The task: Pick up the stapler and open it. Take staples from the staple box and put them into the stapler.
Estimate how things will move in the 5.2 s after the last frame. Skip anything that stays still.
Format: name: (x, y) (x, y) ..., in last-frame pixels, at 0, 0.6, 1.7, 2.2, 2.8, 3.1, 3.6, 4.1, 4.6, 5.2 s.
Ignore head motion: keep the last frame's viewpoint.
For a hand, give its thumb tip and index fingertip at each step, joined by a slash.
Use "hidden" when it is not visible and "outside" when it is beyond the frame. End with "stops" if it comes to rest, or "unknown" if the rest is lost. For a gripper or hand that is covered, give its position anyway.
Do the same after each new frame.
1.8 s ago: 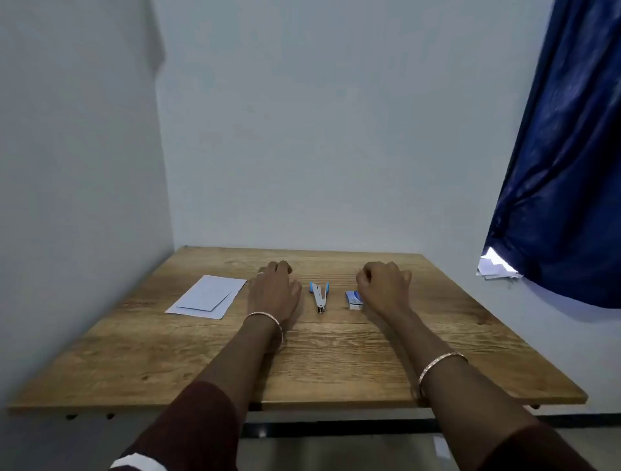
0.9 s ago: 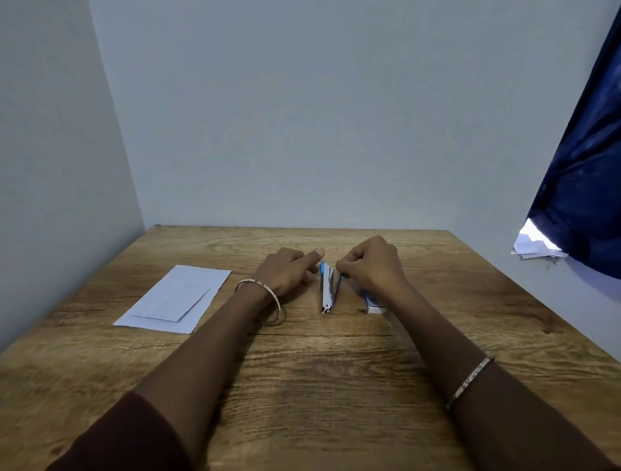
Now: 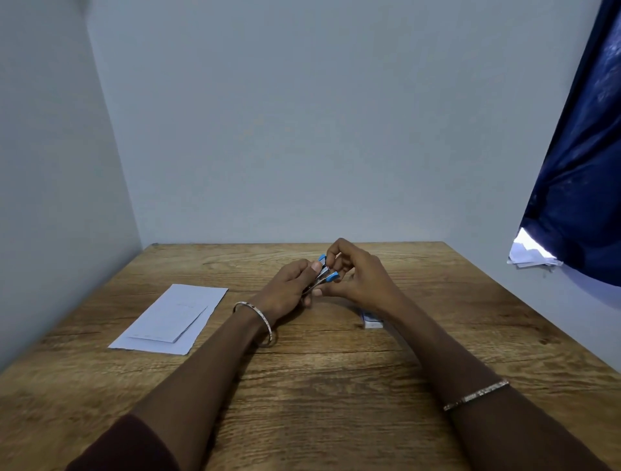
blue and silver stapler: (319, 278) (322, 276) (322, 263) (308, 293) (303, 293) (304, 296) (301, 296) (302, 293) (308, 285) (310, 279)
left hand: (318, 262)/(318, 282) (317, 261)/(319, 285) (254, 226)/(318, 253) (321, 271)/(339, 284) (307, 265)/(318, 282) (310, 269)/(321, 284) (305, 272)/(314, 280) (304, 264)/(317, 281) (314, 251)/(325, 269) (312, 245)/(328, 261)
right hand: (313, 293)/(328, 267) (314, 290)/(329, 268) (349, 254)/(351, 245) (332, 266)/(329, 246) (318, 265)/(321, 257) (314, 274)/(318, 268) (305, 277)/(315, 275) (318, 257)/(322, 257) (318, 267)/(338, 258) (315, 264)/(329, 255)

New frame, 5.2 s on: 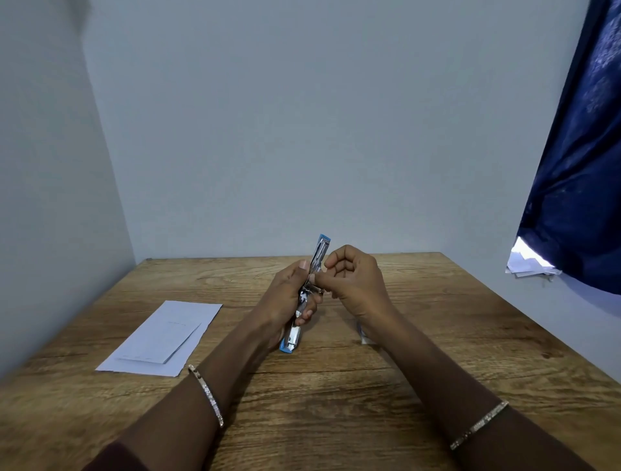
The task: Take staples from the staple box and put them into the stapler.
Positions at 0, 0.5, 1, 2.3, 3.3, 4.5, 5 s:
blue and silver stapler: (306, 294) (303, 303) (303, 306) (294, 306) (294, 309) (287, 304) (285, 303)
small blue and white staple box: (367, 336) (367, 336) (367, 336) (367, 336) (345, 290) (314, 276) (316, 273)
short silver piece of staples: (315, 288) (315, 294) (317, 297) hidden (342, 313) stops
left hand: (308, 259)/(324, 276) (307, 268)/(320, 287) (308, 273)/(321, 289) (311, 286)/(310, 291) (320, 292)/(311, 291) (305, 271)/(298, 275) (302, 268)/(296, 268)
right hand: (311, 279)/(325, 269) (309, 284)/(319, 274) (312, 290)/(319, 286) (345, 305)/(332, 306) (338, 303)/(340, 274) (334, 289)/(334, 284) (348, 275)/(339, 271)

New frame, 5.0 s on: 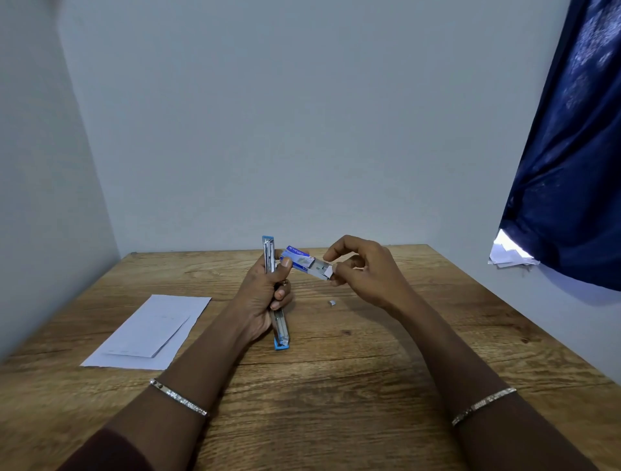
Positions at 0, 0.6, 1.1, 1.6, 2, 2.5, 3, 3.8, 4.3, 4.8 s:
small blue and white staple box: (306, 262) (311, 267) (311, 269) (310, 271) (311, 272) (310, 273) (310, 273) (313, 272) (312, 271) (309, 270)
left hand: (292, 259)/(286, 260) (300, 260)/(298, 258) (303, 263)/(298, 260) (303, 265)/(298, 263) (303, 265)/(297, 266) (302, 265)/(294, 268) (300, 265)/(294, 265) (303, 266)/(296, 268) (299, 266)/(293, 269) (298, 265)/(292, 268)
right hand: (337, 266)/(328, 262) (329, 282)/(329, 283) (327, 286)/(327, 289) (323, 288)/(322, 290) (324, 275)/(322, 279) (326, 275)/(324, 280) (326, 283)/(326, 285) (331, 269)/(331, 271) (328, 266)/(335, 258) (324, 268)/(322, 268)

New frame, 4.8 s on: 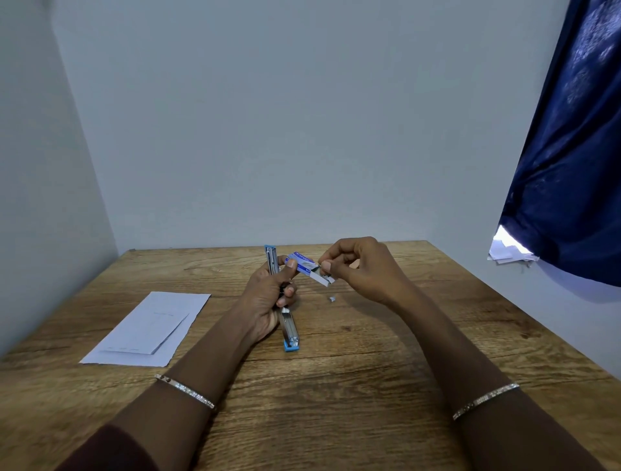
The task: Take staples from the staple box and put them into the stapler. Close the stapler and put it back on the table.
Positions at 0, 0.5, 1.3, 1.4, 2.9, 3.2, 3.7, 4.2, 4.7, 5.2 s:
blue and silver stapler: (280, 298) (279, 298) (282, 297) (284, 298) (289, 308) (296, 306) (304, 304) (306, 305) stops
small blue and white staple box: (309, 266) (308, 265) (307, 261) (309, 262) (362, 310) stops
silver strip of staples: (321, 264) (327, 254) hidden hidden hidden (321, 266) (306, 268) (302, 275) (301, 279) (307, 279)
left hand: (297, 261)/(292, 264) (294, 261)/(289, 263) (300, 258)/(300, 249) (302, 260)/(304, 249) (289, 257)/(302, 276) (289, 258)/(306, 271) (298, 258)/(320, 266) (302, 260)/(320, 269) (302, 263)/(317, 270) (308, 264)/(337, 269)
right hand: (324, 264)/(322, 264) (332, 249)/(327, 243) (316, 271)/(322, 255) (315, 273)/(323, 258) (372, 315)/(364, 286) (324, 268)/(324, 261) (309, 275)/(312, 265) (306, 279)/(307, 272) (310, 284)/(304, 275) (309, 286)/(312, 278)

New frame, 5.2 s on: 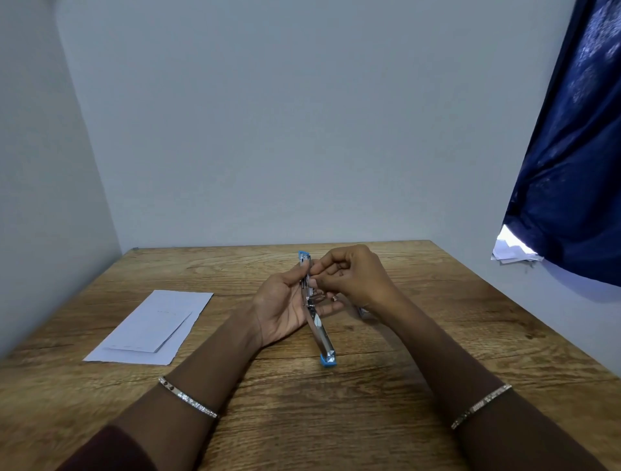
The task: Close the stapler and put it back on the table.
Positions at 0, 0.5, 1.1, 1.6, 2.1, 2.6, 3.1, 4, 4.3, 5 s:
blue and silver stapler: (312, 307) (310, 307) (306, 306) (297, 303) (300, 305) (297, 302) (300, 298) (294, 293) (300, 296) (314, 282)
left hand: (311, 264)/(340, 268) (303, 263)/(333, 266) (303, 265)/(327, 267) (295, 266)/(320, 272) (303, 272)/(331, 275) (299, 268)/(328, 265) (299, 265)/(331, 271) (289, 260)/(318, 261) (298, 263)/(326, 264) (297, 256)/(313, 248)
right hand: (312, 285)/(314, 277) (319, 278)/(310, 276) (320, 279)/(295, 268) (306, 282)/(293, 264) (320, 277)/(302, 254) (301, 275)/(295, 269) (304, 268)/(300, 262) (303, 270)/(301, 266) (303, 265)/(305, 262) (309, 255)/(305, 259)

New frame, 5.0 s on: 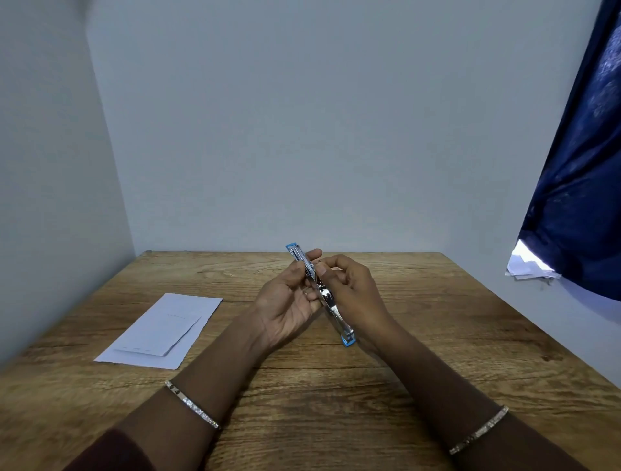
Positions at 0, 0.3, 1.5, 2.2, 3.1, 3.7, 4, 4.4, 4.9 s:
blue and silver stapler: (322, 292) (327, 295) (326, 291) (328, 291) (337, 292) (331, 281) (319, 270) (319, 265) (322, 262)
left hand: (306, 265)/(323, 258) (310, 267)/(325, 265) (317, 289)/(317, 287) (319, 283)/(318, 282) (304, 268)/(320, 266) (302, 265)/(310, 255) (302, 264)/(309, 255) (308, 255)/(328, 256) (326, 263)/(332, 254)
right hand: (318, 265)/(314, 268) (322, 268)/(316, 269) (331, 294)/(325, 286) (326, 276)/(324, 282) (331, 280)/(334, 284) (334, 267)/(326, 274) (336, 274)/(327, 256) (317, 281)/(325, 261) (322, 279)/(324, 265)

